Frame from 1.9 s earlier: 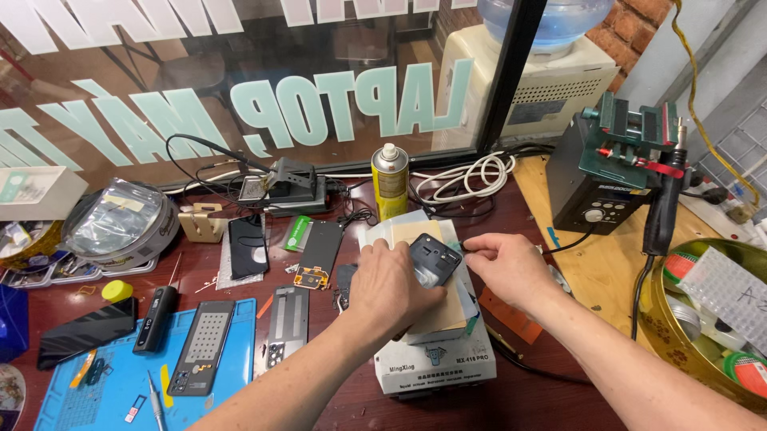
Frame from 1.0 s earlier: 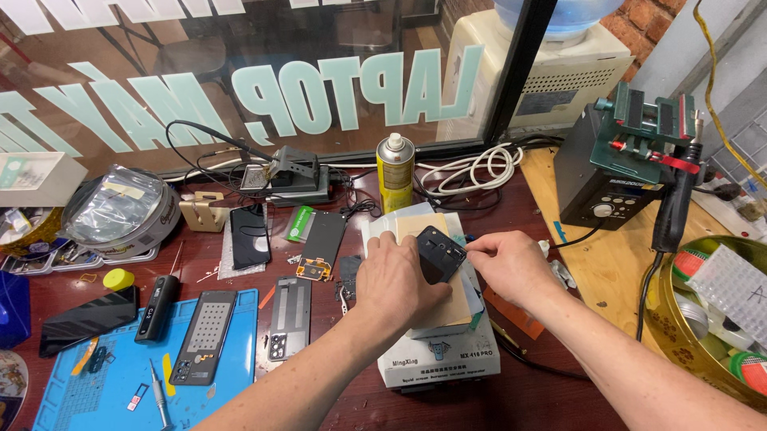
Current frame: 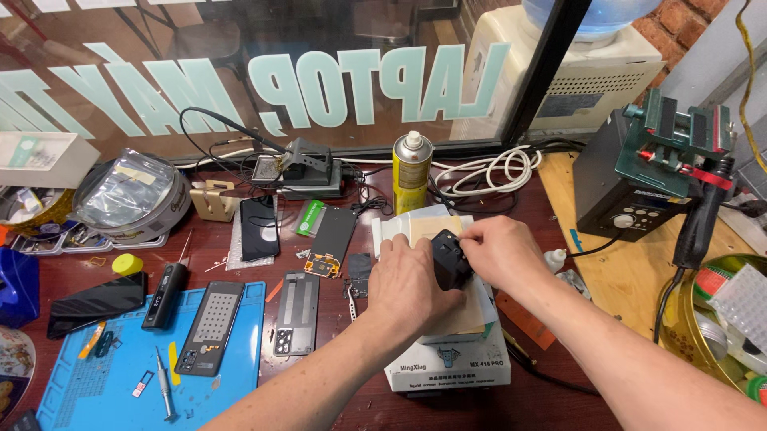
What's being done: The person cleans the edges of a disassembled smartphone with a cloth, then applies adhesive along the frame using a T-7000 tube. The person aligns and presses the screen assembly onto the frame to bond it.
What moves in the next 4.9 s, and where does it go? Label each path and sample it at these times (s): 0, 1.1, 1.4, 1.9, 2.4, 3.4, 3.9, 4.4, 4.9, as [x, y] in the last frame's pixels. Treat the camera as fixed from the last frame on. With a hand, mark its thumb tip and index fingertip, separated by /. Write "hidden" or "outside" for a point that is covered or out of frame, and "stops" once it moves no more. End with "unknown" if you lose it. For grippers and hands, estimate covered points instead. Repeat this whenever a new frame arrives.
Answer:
thin metal pry strip: [459, 239] [506, 254] [504, 263] [505, 266] [496, 263] [498, 262] [494, 262] [457, 250] [516, 285]
left hand: [457, 302]/[423, 257] [424, 297]/[455, 245] [453, 309]/[446, 274] [458, 304]/[450, 277] [458, 303]/[453, 272] [456, 304]/[452, 274] [458, 304]/[452, 276] [462, 305]/[456, 280] [471, 307]/[466, 282]
right hand: [464, 241]/[461, 236] [498, 255]/[490, 252] [496, 266]/[488, 258] [495, 266]/[490, 259] [491, 266]/[486, 257] [491, 261]/[486, 257] [488, 260]/[484, 257] [460, 244]/[458, 239] [417, 222]/[415, 217]

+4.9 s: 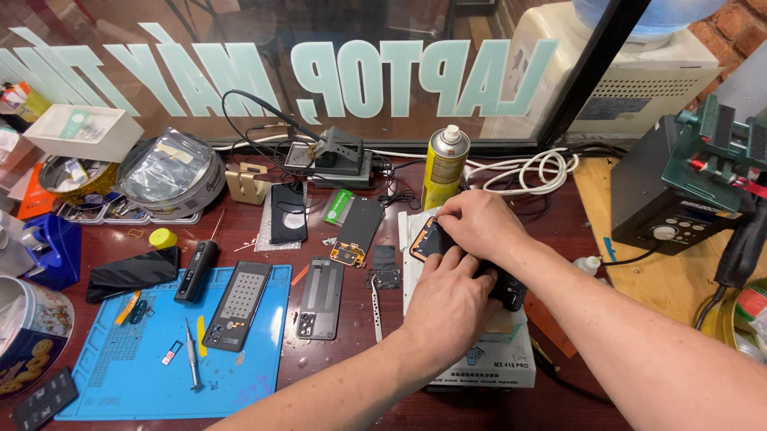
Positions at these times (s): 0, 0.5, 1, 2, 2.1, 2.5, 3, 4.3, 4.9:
black phone frame with copper edges: [465, 263] [463, 263] [465, 267] [488, 272] [484, 268] [485, 270] [475, 267] [472, 264] [464, 260]
thin metal pry strip: [547, 288] [580, 314] [580, 345] stops
small gray-white cleaning cloth: [597, 291] [597, 291] [602, 294] [454, 130] hidden hidden hidden [491, 245] [518, 290]
left hand: [495, 307]/[491, 282] [444, 266]/[446, 237] [454, 309]/[471, 246] [458, 246]/[460, 231] [489, 307]/[493, 291] [497, 312]/[481, 297] [486, 308]/[473, 295] [481, 302]/[468, 286] [478, 301]/[465, 282]
right hand: [444, 219]/[441, 213] [562, 318]/[572, 320] [594, 289]/[602, 288] [456, 133]/[457, 127] [459, 137]/[459, 134] [459, 137]/[460, 131] [442, 224]/[445, 219] [484, 244]/[483, 242] [520, 284]/[525, 292]

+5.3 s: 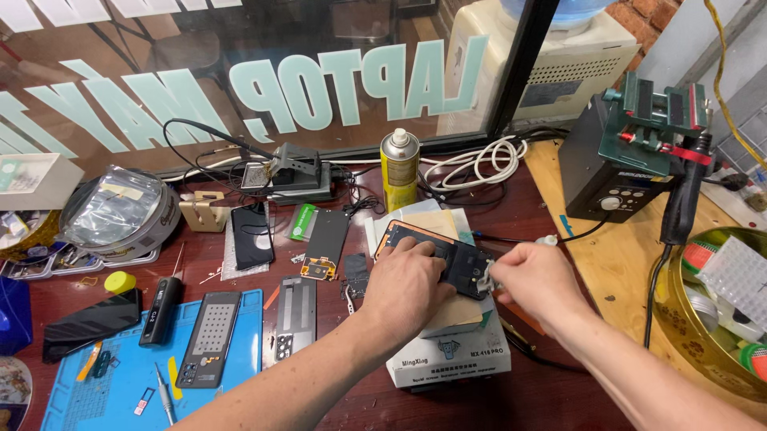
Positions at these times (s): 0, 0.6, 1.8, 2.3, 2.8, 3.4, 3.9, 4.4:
black phone frame with copper edges: [433, 259] [432, 256] [431, 265] [445, 273] [446, 273] [447, 274] [441, 278] [427, 262]
small gray-white cleaning cloth: [485, 278] [476, 311] [486, 240] [426, 218] [451, 241] [445, 236] [520, 286] [531, 282]
left hand: [450, 294]/[434, 280] [444, 293]/[434, 268] [416, 244]/[418, 250] [454, 300]/[435, 264] [456, 309]/[434, 275] [454, 309]/[432, 275] [417, 280]/[465, 245] [398, 282]/[426, 244]
right hand: [491, 273]/[494, 279] [481, 299]/[486, 305] [497, 233]/[490, 230] [427, 212]/[427, 207] [450, 235]/[453, 234] [437, 225]/[442, 225] [519, 276]/[517, 280] [541, 270]/[539, 273]

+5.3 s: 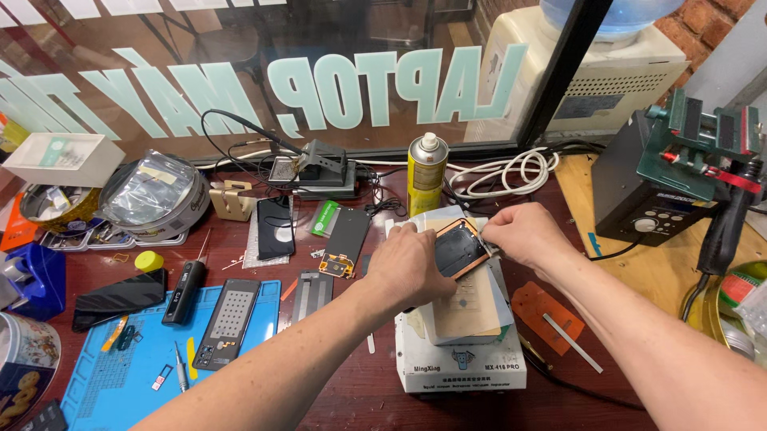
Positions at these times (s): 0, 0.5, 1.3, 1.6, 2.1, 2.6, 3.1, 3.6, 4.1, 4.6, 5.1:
black phone frame with copper edges: [443, 255] [445, 257] [445, 255] [444, 252] [432, 255] [426, 264] [434, 261] [456, 240] [485, 209] [446, 257] [460, 255]
small gray-white cleaning cloth: [490, 245] [495, 256] [479, 237] [473, 229] [452, 269] [498, 272] [538, 274] [574, 276] [554, 301] stops
left hand: [448, 290]/[428, 252] [449, 291]/[427, 253] [443, 282]/[428, 245] [440, 281]/[426, 241] [443, 286]/[428, 244] [414, 245]/[427, 227] [411, 238]/[428, 237] [438, 226]/[443, 219] [459, 202]/[472, 200] [417, 258]/[413, 266] [339, 178]/[383, 187]
right hand: [485, 234]/[487, 239] [489, 240]/[490, 243] [497, 252]/[496, 245] [479, 236]/[479, 227] [460, 260]/[459, 253] [441, 241]/[438, 236] [430, 284]/[426, 276] [575, 269]/[580, 263] [528, 213]/[511, 220] [465, 250]/[461, 234] [343, 213]/[342, 188]

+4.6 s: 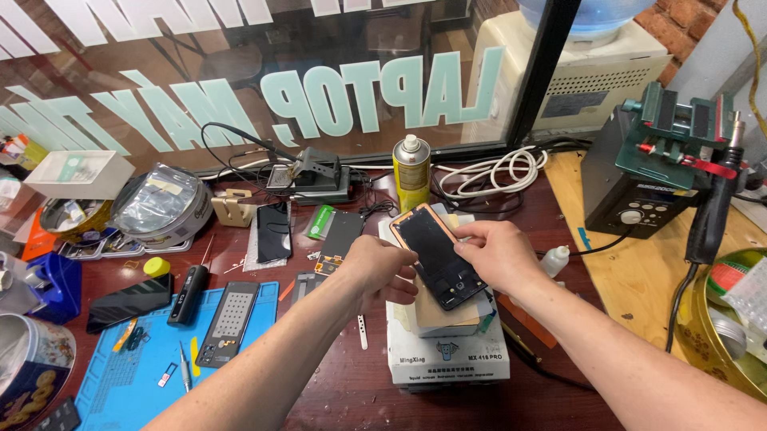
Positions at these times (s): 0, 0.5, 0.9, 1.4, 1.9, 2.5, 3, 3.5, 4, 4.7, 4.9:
yellow T-7000 adhesive tube: hidden hidden hidden hidden hidden hidden hidden [28, 299] outside [22, 273] [22, 274]
left hand: [411, 258]/[408, 266] [330, 183]/[372, 189] [297, 266]/[334, 274] [272, 264]/[282, 271] [197, 269]/[202, 272] [81, 298]/[91, 300] [12, 308]/[15, 302] [21, 298]/[24, 294] outside outside/[2, 274] outside/[2, 277]
right hand: [457, 248]/[454, 234] [330, 213]/[332, 191] [310, 264]/[310, 258] [280, 258]/[281, 247] [203, 255]/[201, 255] [88, 285]/[90, 283] [79, 278]/[88, 278] [71, 281]/[80, 281] outside/[5, 275] [10, 259]/[19, 262] [10, 261]/[21, 265]

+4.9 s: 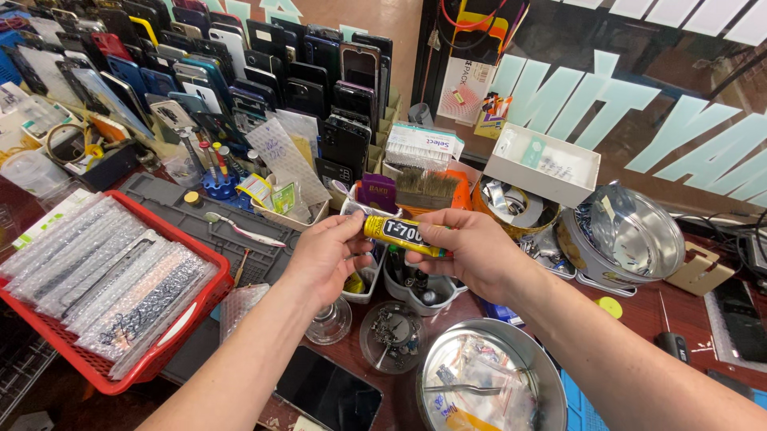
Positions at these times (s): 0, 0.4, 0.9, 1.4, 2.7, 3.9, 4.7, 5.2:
yellow T-7000 adhesive tube: [405, 235] [417, 217] [448, 204] [447, 209] [751, 386] outside outside outside
left hand: [357, 213]/[363, 222] [356, 203]/[363, 202] [322, 278]/[325, 266] [334, 245]/[342, 222] [685, 378]/[672, 368] outside outside outside
right hand: [424, 224]/[414, 227] [435, 208]/[427, 210] [472, 195]/[464, 198] [470, 198]/[461, 197] outside/[754, 384] outside outside outside

